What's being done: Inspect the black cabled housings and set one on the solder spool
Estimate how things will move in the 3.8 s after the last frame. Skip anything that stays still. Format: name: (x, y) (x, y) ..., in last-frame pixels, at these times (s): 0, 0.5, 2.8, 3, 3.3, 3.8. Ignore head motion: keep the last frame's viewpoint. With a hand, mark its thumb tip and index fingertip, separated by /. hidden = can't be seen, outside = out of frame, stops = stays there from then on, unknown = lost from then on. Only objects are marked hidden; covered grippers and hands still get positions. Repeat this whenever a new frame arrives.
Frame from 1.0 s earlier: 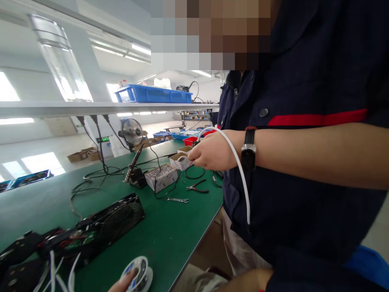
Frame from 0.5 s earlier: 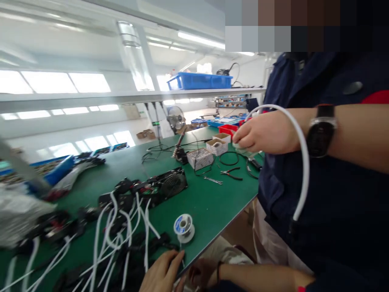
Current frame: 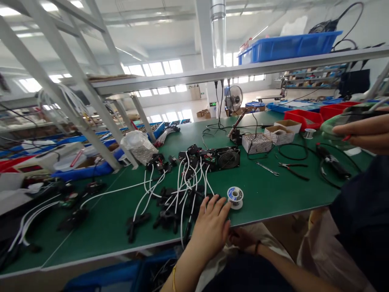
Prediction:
left hand: (226, 221)/(231, 205) (207, 214)/(211, 205) unknown
right hand: (226, 222)/(229, 233) (228, 238)/(227, 239) unknown

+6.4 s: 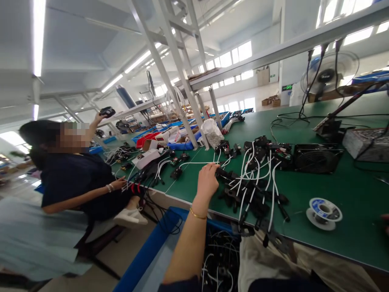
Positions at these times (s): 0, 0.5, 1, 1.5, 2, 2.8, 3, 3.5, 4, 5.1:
black housing with white cable: hidden (211, 166) (237, 217) (279, 234) (282, 235) (285, 237) (285, 236) (286, 235) (287, 236) (287, 239)
left hand: (221, 173)/(221, 167) (213, 165)/(210, 163) (233, 221)/(235, 212) (278, 239)/(276, 236) (281, 243)/(278, 240) (278, 242)/(280, 239) (278, 238)/(281, 239) (278, 237)/(281, 240) (280, 240)/(282, 241) (279, 243)/(282, 240)

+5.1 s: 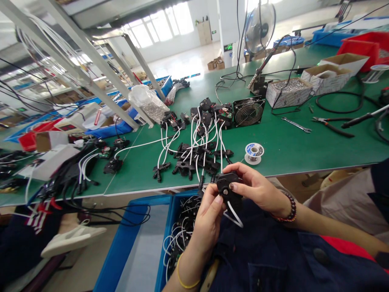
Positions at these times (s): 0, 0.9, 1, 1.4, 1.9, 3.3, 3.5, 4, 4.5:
black housing with white cable: (228, 187) (227, 186) (227, 186) (227, 186) (229, 186) hidden (101, 183) (56, 121) (168, 119)
right hand: (228, 188)/(223, 174) (227, 187)/(223, 174) (227, 187)/(224, 174) (226, 186)/(223, 174) (228, 186)/(223, 174) (296, 144)/(300, 140) (298, 142)/(302, 139) (291, 143)/(292, 141) (289, 146)/(287, 143)

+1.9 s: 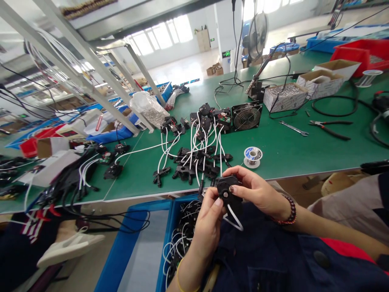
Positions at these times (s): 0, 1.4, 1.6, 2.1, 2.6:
black housing with white cable: (229, 190) hidden (102, 189) (60, 129) (168, 124)
right hand: (227, 190)/(222, 178) (293, 147)/(297, 144) (295, 145)/(299, 142) (289, 147)/(289, 144) (287, 149)/(286, 147)

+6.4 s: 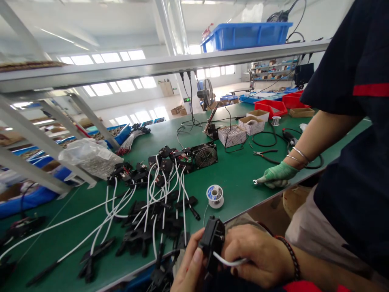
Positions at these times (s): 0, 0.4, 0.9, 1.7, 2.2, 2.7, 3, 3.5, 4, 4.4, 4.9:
black cabled housing with green circuit board: (212, 243) (201, 240) (221, 246) outside outside outside outside (259, 252) (253, 181) (215, 185) (216, 187)
left hand: (198, 240)/(209, 225) (195, 255)/(194, 227) (192, 274)/(193, 225) outside/(142, 224) outside/(146, 220) outside/(141, 226) outside/(145, 223) outside/(241, 284) (146, 288)/(167, 261) (135, 222)/(148, 207) (215, 269)/(228, 251)
right hand: (235, 276)/(230, 273) (232, 270)/(222, 248) (231, 270)/(218, 225) outside/(195, 270) outside outside outside outside/(251, 216) (258, 193)/(260, 168) (218, 191)/(213, 179) (221, 195)/(214, 181)

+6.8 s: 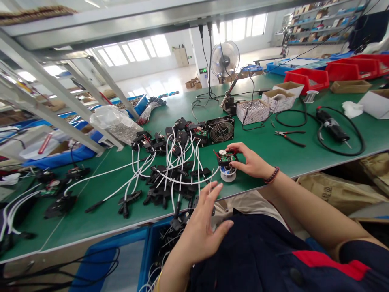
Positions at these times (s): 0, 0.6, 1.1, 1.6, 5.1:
black cabled housing with green circuit board: (226, 157) (218, 136) (217, 136) (224, 156) hidden
left hand: (228, 219)/(223, 186) (223, 174)/(222, 164) (230, 164)/(229, 155) (205, 200)/(213, 195) unknown
right hand: (228, 164)/(225, 148) (218, 144)/(217, 130) (219, 144)/(217, 129) (227, 162)/(222, 145) unknown

